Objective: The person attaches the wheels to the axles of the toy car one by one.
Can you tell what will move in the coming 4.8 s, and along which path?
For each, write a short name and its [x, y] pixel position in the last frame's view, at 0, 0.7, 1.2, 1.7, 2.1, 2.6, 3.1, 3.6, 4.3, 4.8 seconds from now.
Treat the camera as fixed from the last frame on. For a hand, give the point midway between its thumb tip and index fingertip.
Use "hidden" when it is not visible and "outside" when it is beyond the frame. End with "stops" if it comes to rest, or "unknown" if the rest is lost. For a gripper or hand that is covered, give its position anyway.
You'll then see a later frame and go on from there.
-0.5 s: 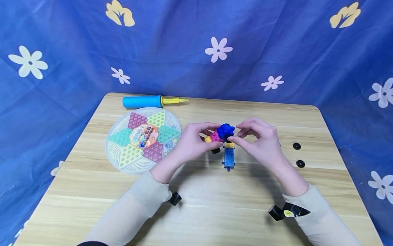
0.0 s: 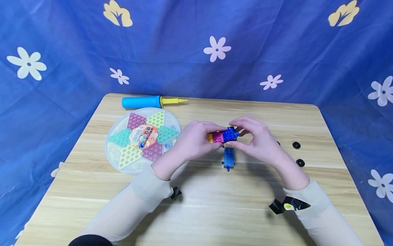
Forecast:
yellow, pink and navy block car: [223, 137] [228, 132] [236, 124] [238, 113] [235, 111] stops
left hand: [214, 137] [216, 130] [217, 122] [221, 112] [218, 109] [216, 108] [212, 107] [217, 125] [219, 153] [222, 156]
right hand: [218, 136] [227, 134] [234, 124] [235, 113] [233, 110] [232, 110] [239, 111] [248, 122] [263, 149] [266, 160]

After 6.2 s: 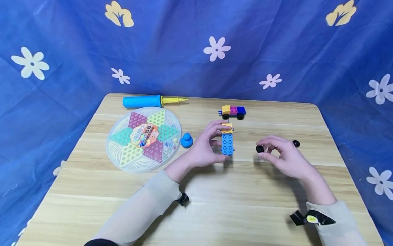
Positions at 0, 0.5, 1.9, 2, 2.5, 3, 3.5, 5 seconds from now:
light blue and yellow block car: [227, 140] [226, 137] [230, 137] [230, 137] [228, 137] [227, 138] [231, 139] [233, 132]
black toy wheel: [260, 148] [248, 145] [240, 147] [239, 147] [237, 146] [237, 146] [241, 150] [236, 147]
left hand: [220, 144] [219, 139] [223, 141] [223, 141] [221, 140] [219, 140] [223, 143] [224, 125]
right hand: [248, 152] [238, 147] [230, 150] [230, 150] [226, 149] [227, 148] [228, 147] [224, 144]

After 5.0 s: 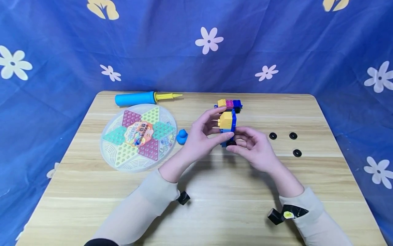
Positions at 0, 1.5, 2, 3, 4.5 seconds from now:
light blue and yellow block car: [228, 128] [216, 130] [217, 130] [224, 131] [226, 137]
black toy wheel: [231, 143] [218, 144] [220, 145] [226, 147] [230, 151]
black toy wheel: [273, 136] [273, 136] [271, 134] [247, 126] [233, 130]
left hand: [219, 121] [208, 123] [209, 124] [217, 124] [221, 129]
right hand: [219, 140] [258, 135] [259, 133] [235, 128] [221, 132]

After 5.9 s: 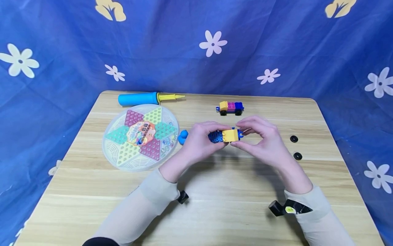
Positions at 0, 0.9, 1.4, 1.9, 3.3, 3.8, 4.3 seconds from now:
light blue and yellow block car: [225, 136] [230, 129] [230, 126] [225, 125] [213, 127] stops
black toy wheel: [235, 128] hidden hidden hidden [220, 132] stops
left hand: [219, 136] [214, 125] [212, 117] [213, 115] [204, 117] stops
right hand: [225, 136] [229, 135] [229, 136] [222, 138] [256, 132] [275, 133] [283, 136]

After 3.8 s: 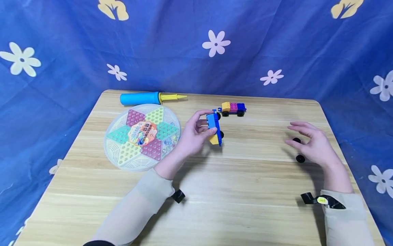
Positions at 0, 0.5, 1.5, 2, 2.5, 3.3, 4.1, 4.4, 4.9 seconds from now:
light blue and yellow block car: [214, 128] [216, 129] [220, 129] [223, 131] [226, 133] [224, 134] [221, 134] [218, 135] [216, 136]
black toy wheel: [219, 116] [220, 116] [226, 117] [229, 117] [232, 119] hidden hidden hidden hidden
black toy wheel: [222, 135] [224, 135] [227, 137] [231, 138] hidden hidden hidden hidden hidden
black toy wheel: [297, 141] [297, 141] [278, 128] [256, 135] [238, 144] [230, 146] [227, 146] [223, 146] [222, 147]
left hand: [205, 120] [204, 121] [211, 121] [216, 121] [219, 123] [218, 125] [215, 124] [211, 125] [210, 126]
right hand: [278, 135] [286, 138] [267, 130] [243, 137] [225, 146] [217, 150] [226, 146] [251, 142] [286, 150]

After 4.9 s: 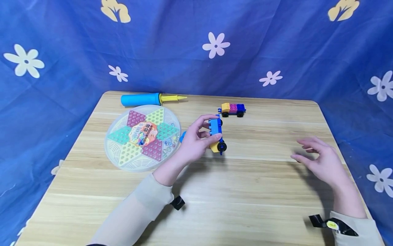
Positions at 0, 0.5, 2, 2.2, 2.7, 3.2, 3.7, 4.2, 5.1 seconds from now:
light blue and yellow block car: [216, 136] [216, 136] [227, 144] [227, 144] [227, 145] [226, 145] [226, 145] [222, 140] [223, 146]
black toy wheel: [222, 146] [222, 147] [231, 156] [231, 157] [230, 157] [229, 157] [229, 158] [221, 155] hidden
black toy wheel: [300, 158] [300, 158] [243, 137] [238, 136] [232, 136] [232, 135] [231, 134] [233, 136] hidden
left hand: [210, 126] [210, 127] [221, 134] [221, 135] [221, 137] [221, 137] [222, 138] [215, 134] [216, 147]
right hand: [285, 150] [288, 158] [230, 138] [226, 137] [219, 137] [220, 136] [220, 137] [221, 139] [219, 148]

